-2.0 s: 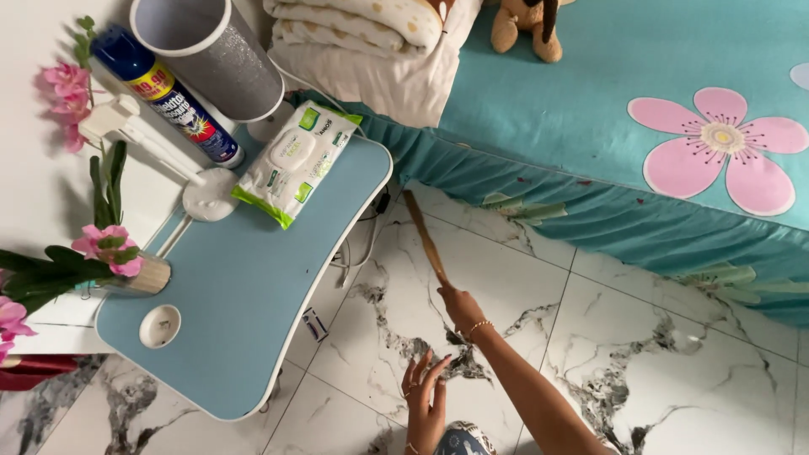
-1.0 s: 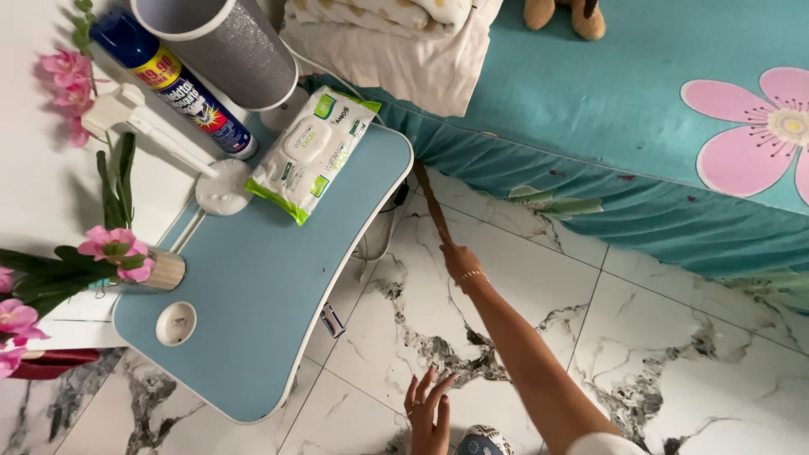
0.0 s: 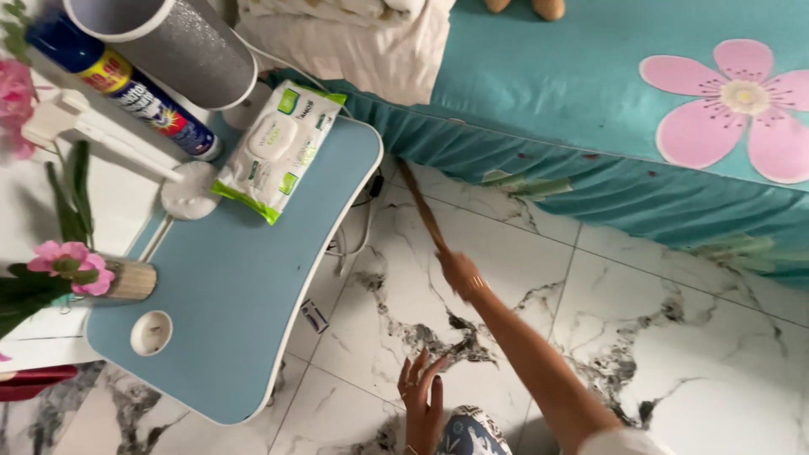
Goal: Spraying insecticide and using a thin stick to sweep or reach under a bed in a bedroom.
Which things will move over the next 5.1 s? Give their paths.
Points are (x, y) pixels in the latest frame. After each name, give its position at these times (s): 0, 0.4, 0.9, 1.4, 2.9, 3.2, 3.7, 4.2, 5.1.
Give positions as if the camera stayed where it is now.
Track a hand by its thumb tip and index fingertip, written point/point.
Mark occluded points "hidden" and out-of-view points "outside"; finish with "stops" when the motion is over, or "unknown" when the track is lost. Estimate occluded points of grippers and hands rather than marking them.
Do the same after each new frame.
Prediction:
flat wooden stick: (427, 217) (480, 251) (483, 243) (546, 270) (622, 312) (603, 307) (651, 351) outside outside
left hand: (439, 376)/(446, 359) (457, 389)/(464, 372) (461, 384)/(470, 368) (492, 391)/(501, 375) (540, 411)/(548, 394) (536, 416)/(546, 400) (547, 427)/(558, 411) outside outside
right hand: (439, 254)/(445, 258) (482, 302)/(485, 277) (481, 275)/(482, 254) (539, 314)/(543, 290) (609, 353)/(618, 328) (584, 331)/(594, 306) (643, 427)/(648, 379) outside outside

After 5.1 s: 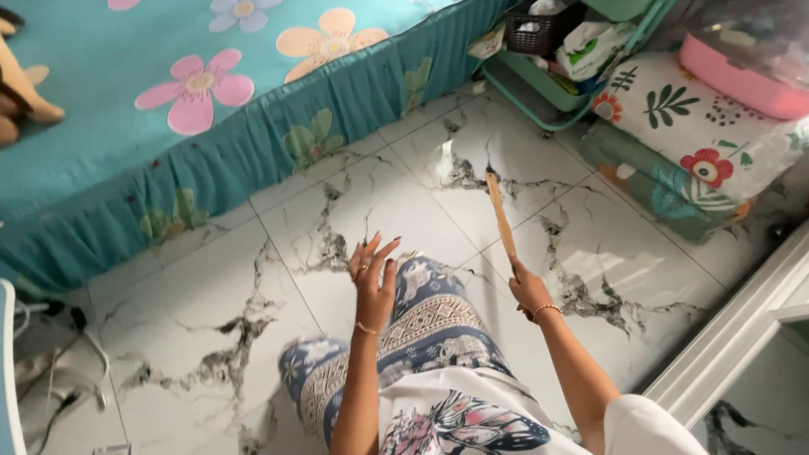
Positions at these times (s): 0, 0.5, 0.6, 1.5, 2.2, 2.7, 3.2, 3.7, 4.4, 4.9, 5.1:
flat wooden stick: (504, 227) (514, 207) (507, 195) outside outside outside outside outside outside outside outside
left hand: (393, 262)/(398, 244) (409, 237)/(416, 220) (408, 228)/(416, 212) (433, 45)/(440, 29) outside outside outside outside outside outside outside
right hand: (512, 278)/(512, 251) (516, 260)/(520, 233) (509, 250)/(514, 225) (498, 47)/(503, 23) outside outside outside outside outside outside outside

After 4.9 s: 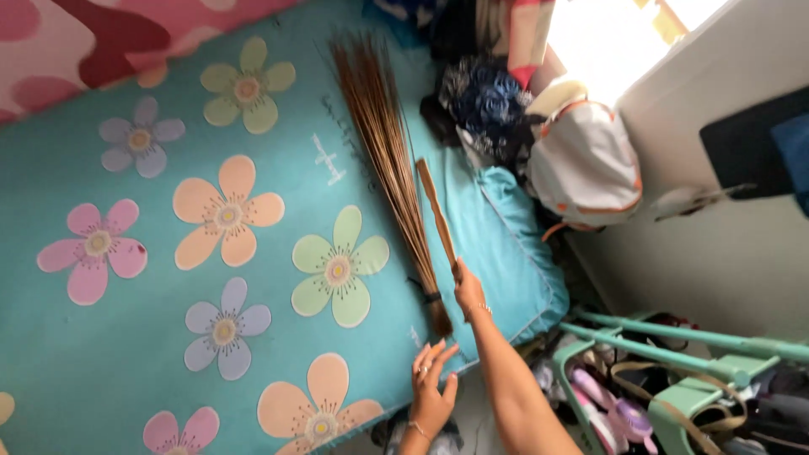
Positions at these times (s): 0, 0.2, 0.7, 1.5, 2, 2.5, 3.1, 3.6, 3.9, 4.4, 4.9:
flat wooden stick: (441, 224) (442, 241) (587, 339) stops
small crumpled white tissue: hidden hidden hidden hidden hidden hidden (526, 394) (577, 368) hidden hidden hidden
left hand: (452, 376)/(455, 350) (450, 378)/(448, 350) (447, 395)/(438, 366) outside (480, 450)/(479, 423) (489, 402)/(498, 389) (502, 427)/(510, 412) (558, 445)/(570, 427) (548, 450)/(559, 433) (545, 448)/(555, 429) (540, 444)/(549, 426)
right hand: (454, 277)/(459, 255) (455, 277)/(461, 255) (489, 333)/(498, 309) outside (505, 424)/(513, 407) (477, 354)/(482, 340) (522, 399)/(529, 385) (572, 370)/(586, 361) (566, 368)/(590, 362) (582, 376)/(584, 377) (608, 391)/(605, 382)

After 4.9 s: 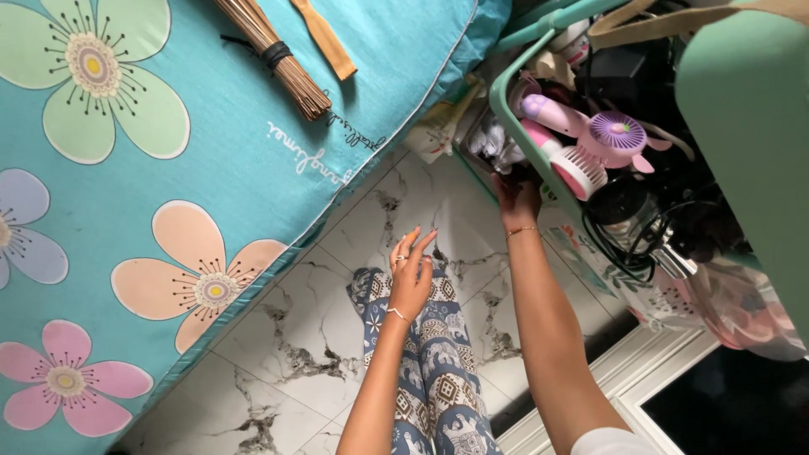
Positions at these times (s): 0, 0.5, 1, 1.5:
dark brown plastic basket of tissues: (494, 144) (464, 197) (427, 221) (380, 246)
left hand: (427, 259)/(435, 235) (427, 256)/(395, 230) (367, 277)/(369, 244) (332, 297)/(329, 272)
right hand: (525, 172)/(522, 162) (467, 269)/(463, 266) (478, 267)/(464, 263) (440, 120)/(453, 112)

